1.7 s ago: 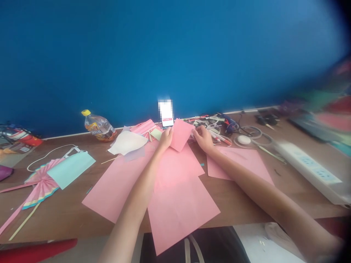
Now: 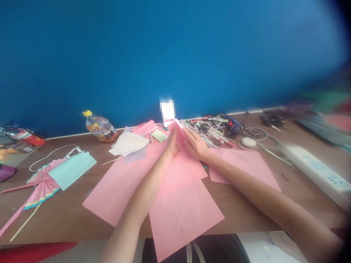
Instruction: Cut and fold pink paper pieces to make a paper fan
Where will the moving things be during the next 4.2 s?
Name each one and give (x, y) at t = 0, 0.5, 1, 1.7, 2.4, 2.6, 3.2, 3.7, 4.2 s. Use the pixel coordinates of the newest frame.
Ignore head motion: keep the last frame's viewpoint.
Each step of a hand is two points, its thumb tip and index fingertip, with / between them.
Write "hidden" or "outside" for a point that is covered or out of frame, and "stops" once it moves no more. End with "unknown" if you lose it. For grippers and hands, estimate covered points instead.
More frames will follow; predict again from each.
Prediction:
small pink paper square: (180, 135) (183, 131) (188, 136) (191, 152) (186, 148) (189, 148) (186, 128) (185, 136) (188, 129)
left hand: (175, 127)/(183, 127) (180, 128)/(182, 127) (179, 128)/(183, 131) (189, 139)/(187, 140) (178, 138)/(178, 141) (180, 136)/(183, 136) (175, 125)/(179, 122) (178, 129)/(183, 128) (178, 128)/(180, 127)
right hand: (188, 141)/(183, 128) (195, 135)/(197, 124) (199, 130)/(197, 133) (191, 139)/(196, 145) (198, 131)/(195, 131) (194, 138)/(194, 138) (199, 125)/(199, 128) (194, 135)/(190, 129) (200, 130)/(199, 123)

